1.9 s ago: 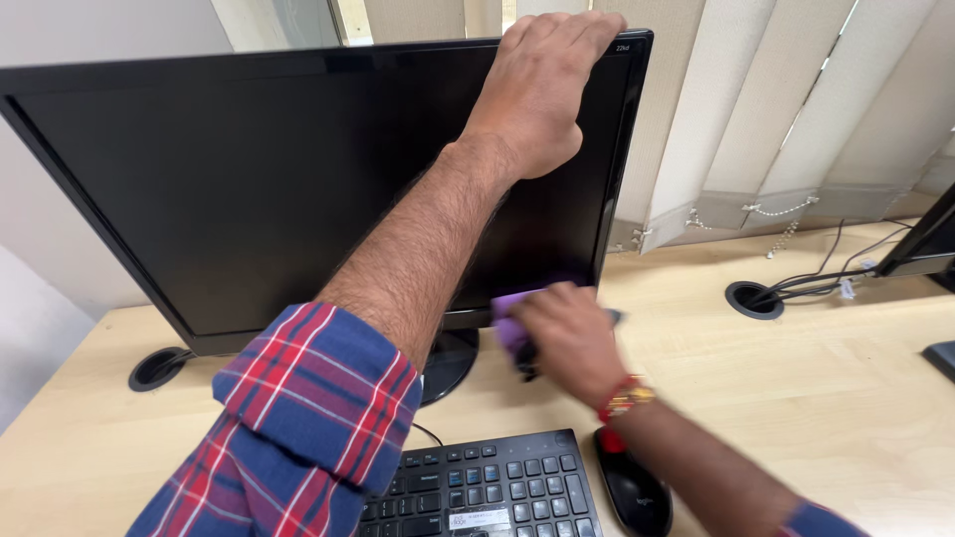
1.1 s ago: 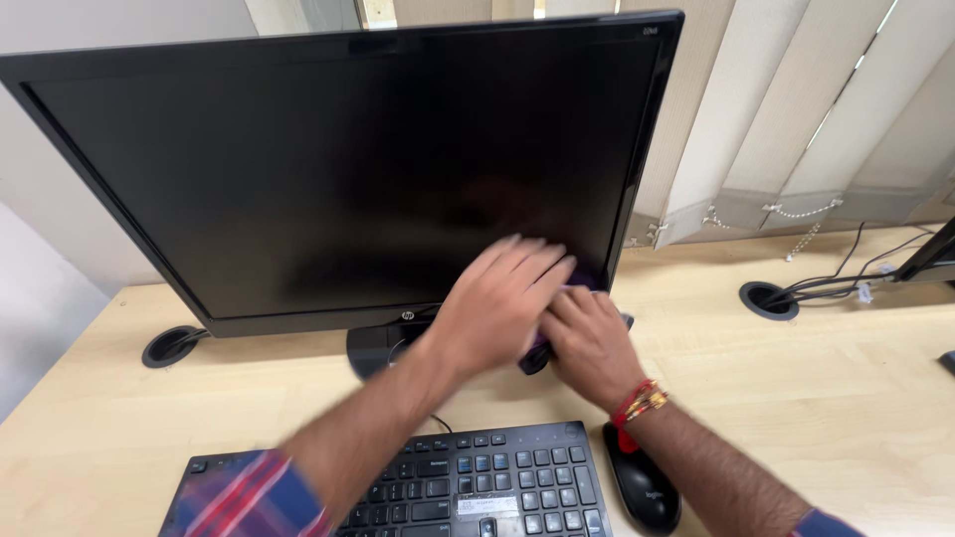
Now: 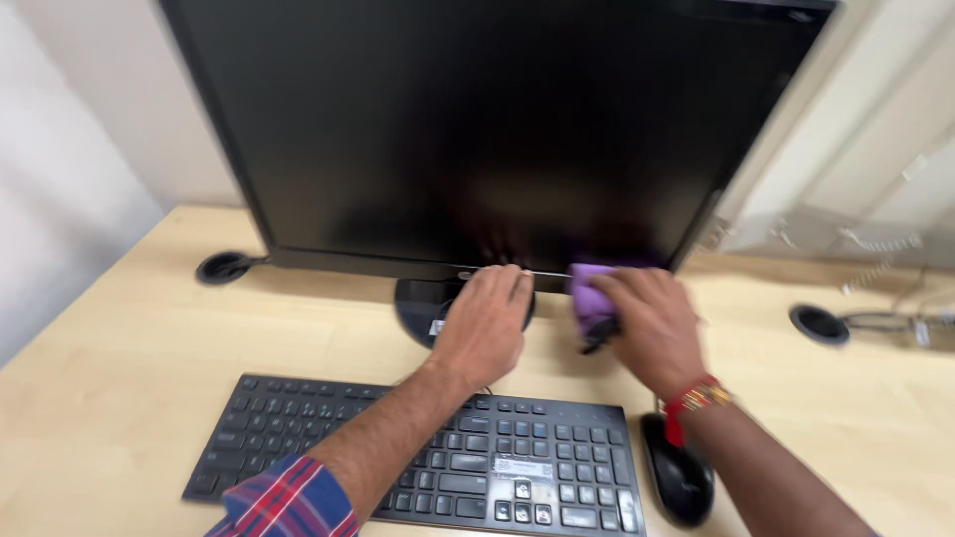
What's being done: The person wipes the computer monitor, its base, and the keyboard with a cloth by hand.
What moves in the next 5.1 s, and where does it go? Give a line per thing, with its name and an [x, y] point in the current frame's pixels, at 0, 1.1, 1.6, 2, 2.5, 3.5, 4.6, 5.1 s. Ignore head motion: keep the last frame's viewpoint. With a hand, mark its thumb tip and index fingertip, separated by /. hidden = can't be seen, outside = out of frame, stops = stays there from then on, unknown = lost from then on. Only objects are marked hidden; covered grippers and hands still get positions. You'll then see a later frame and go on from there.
purple and black cleaning cloth: [598, 301] [597, 302] [566, 302] [534, 301] [476, 293] [498, 279] [411, 283] [313, 274]
left hand: [514, 323]/[528, 275] [537, 372]/[505, 313] [549, 375]/[518, 324] [552, 376]/[518, 331] [553, 381]/[517, 357] [482, 359]/[452, 313] [481, 365]/[450, 315] [483, 368]/[461, 313]
right hand: [615, 324]/[593, 278] [600, 323]/[583, 277] [576, 324]/[560, 273] [559, 318]/[534, 278] [507, 307]/[476, 269] [523, 295]/[489, 260] [431, 285]/[404, 253] [340, 281]/[311, 253]

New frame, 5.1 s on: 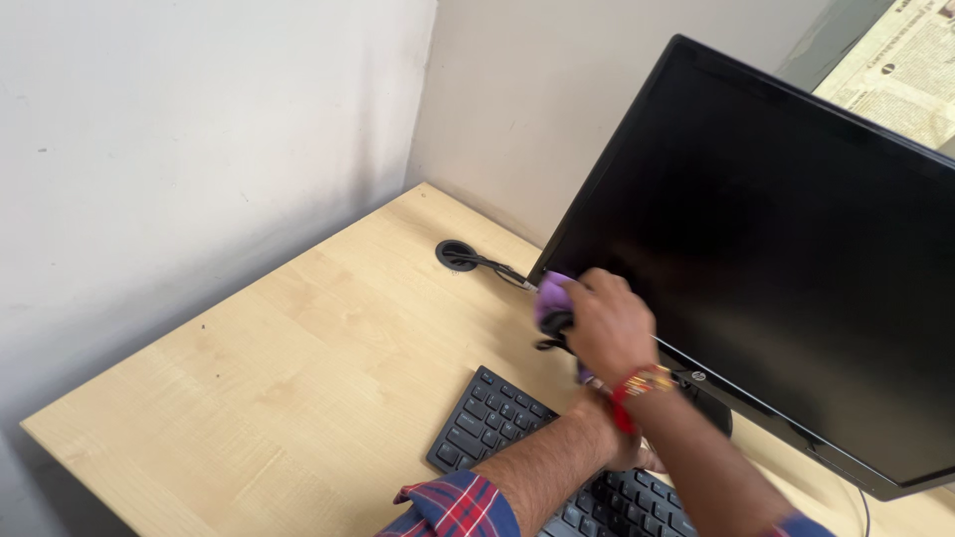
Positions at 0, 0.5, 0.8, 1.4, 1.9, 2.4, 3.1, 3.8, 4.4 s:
purple and black cleaning cloth: [560, 306] [546, 300] [601, 327] [607, 337] [570, 304] [567, 260] [586, 200] [604, 152] [639, 84]
left hand: [669, 475]/[647, 403] [662, 462]/[646, 406] [597, 390]/[552, 333] [582, 386]/[542, 329] stops
right hand: [583, 325]/[569, 288] [571, 314]/[553, 276] [618, 346]/[602, 302] [621, 355]/[605, 305] [584, 322]/[572, 277] [587, 282]/[568, 245] [600, 217]/[583, 196] [627, 166]/[617, 156] [661, 98]/[643, 74]

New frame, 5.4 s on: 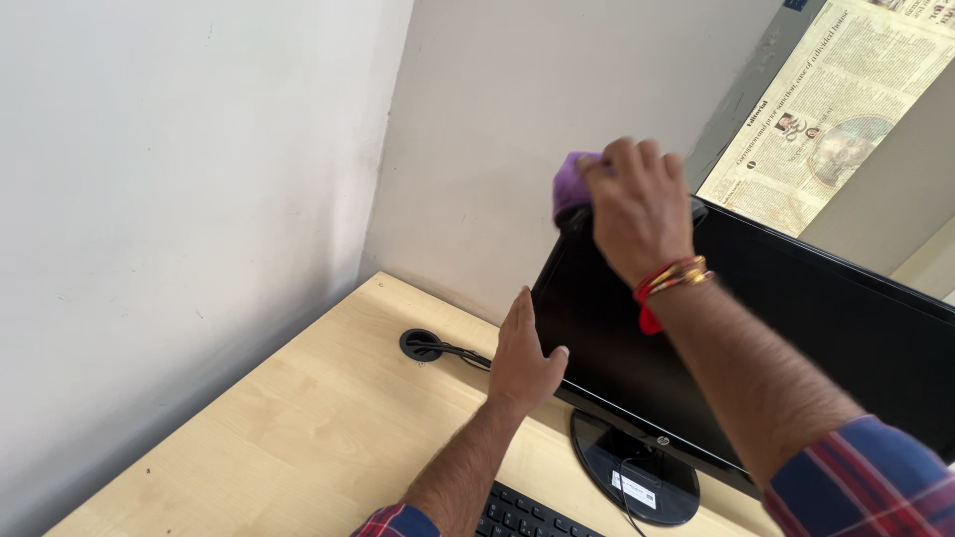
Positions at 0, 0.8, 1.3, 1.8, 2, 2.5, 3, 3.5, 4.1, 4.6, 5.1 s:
purple and black cleaning cloth: [583, 189] [534, 290] [553, 273] [552, 264] [553, 259] [600, 262] [572, 302] [630, 191] [611, 223] [652, 264] [633, 301]
left hand: [561, 352]/[520, 289] [561, 351]/[530, 297] [561, 361]/[526, 293] [562, 359]/[531, 299] [558, 363]/[528, 306] [554, 364]/[519, 301] [548, 362]/[517, 302] [548, 362]/[519, 300] [547, 365]/[528, 300] [551, 358]/[530, 294] [534, 364]/[530, 290]
right hand: [601, 203]/[581, 188] [549, 284]/[534, 259] [569, 266]/[553, 241] [571, 267]/[563, 258] [570, 257]/[562, 247] [608, 267]/[588, 254] [578, 298]/[558, 276] [663, 215]/[648, 163] [642, 242]/[618, 210] [679, 282]/[645, 252] [646, 317]/[628, 284]

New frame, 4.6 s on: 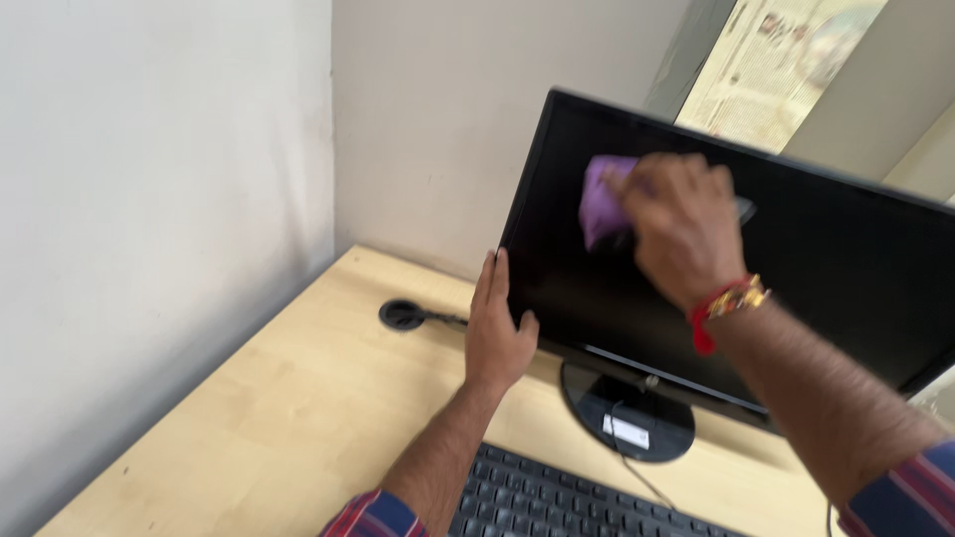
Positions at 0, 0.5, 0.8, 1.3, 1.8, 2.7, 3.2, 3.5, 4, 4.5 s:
purple and black cleaning cloth: [616, 201] [602, 243] [543, 317] [609, 359] [542, 353] [684, 448] [680, 452] [692, 436] [683, 422] [701, 461]
left hand: [528, 312]/[499, 249] [511, 320]/[498, 245] [505, 316]/[494, 243] [497, 317]/[492, 239] [495, 312]/[493, 244] [711, 293]/[763, 246] [663, 536]/[618, 451] stops
right hand: [646, 216]/[608, 189] [616, 257]/[594, 226] [547, 325]/[525, 302] [623, 379]/[606, 335] [560, 365]/[545, 336] [694, 463]/[674, 419] [700, 476]/[671, 426] [699, 455]/[679, 417] [653, 411]/[666, 402] [682, 486]/[672, 426]

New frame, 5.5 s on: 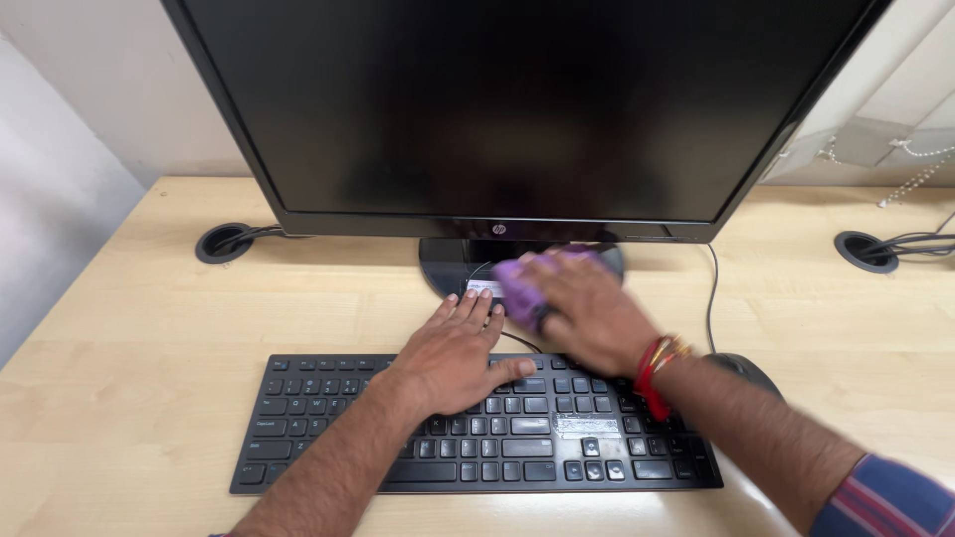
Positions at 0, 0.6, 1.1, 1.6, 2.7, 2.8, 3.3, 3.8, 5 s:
purple and black cleaning cloth: [546, 283] [578, 277] [531, 287] [529, 279] [520, 271] [521, 262] [482, 261] [489, 257] [493, 262]
left hand: [534, 367]/[498, 311] [514, 356]/[474, 305] [519, 358]/[476, 306] [524, 363]/[479, 304] [602, 359]/[542, 322] [603, 357]/[537, 308] [533, 363]/[477, 319] [477, 475]/[442, 344] [473, 492]/[438, 355]
right hand: [552, 313]/[534, 261] [555, 308]/[549, 269] [536, 318]/[521, 269] [501, 303]/[481, 265] [514, 287]/[502, 255] [513, 276]/[507, 246] [463, 291]/[442, 258] [464, 282]/[449, 242] [456, 290]/[448, 250]

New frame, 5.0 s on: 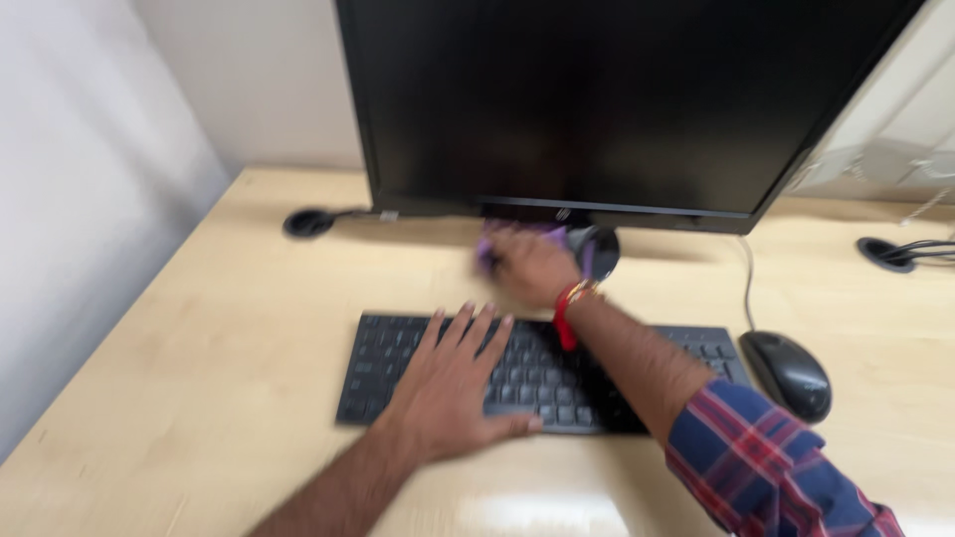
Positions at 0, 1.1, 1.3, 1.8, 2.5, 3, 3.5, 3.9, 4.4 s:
purple and black cleaning cloth: [534, 251] [505, 239] [510, 244] [523, 238] [515, 265] [532, 268] [722, 401] [684, 483] [693, 515]
left hand: [539, 430]/[500, 320] [542, 430]/[498, 324] [543, 429]/[496, 324] [543, 428]/[496, 324] [539, 431]/[496, 327] [537, 425]/[500, 323] [564, 429]/[537, 321] [626, 487]/[614, 417] [660, 485]/[643, 455]
right hand: [502, 274]/[493, 240] [469, 246]/[479, 225] [473, 257]/[483, 231] [452, 226]/[475, 224] [501, 293]/[482, 256] [549, 267]/[514, 235] [698, 346]/[655, 294] [664, 432]/[637, 396] [672, 483]/[660, 374]

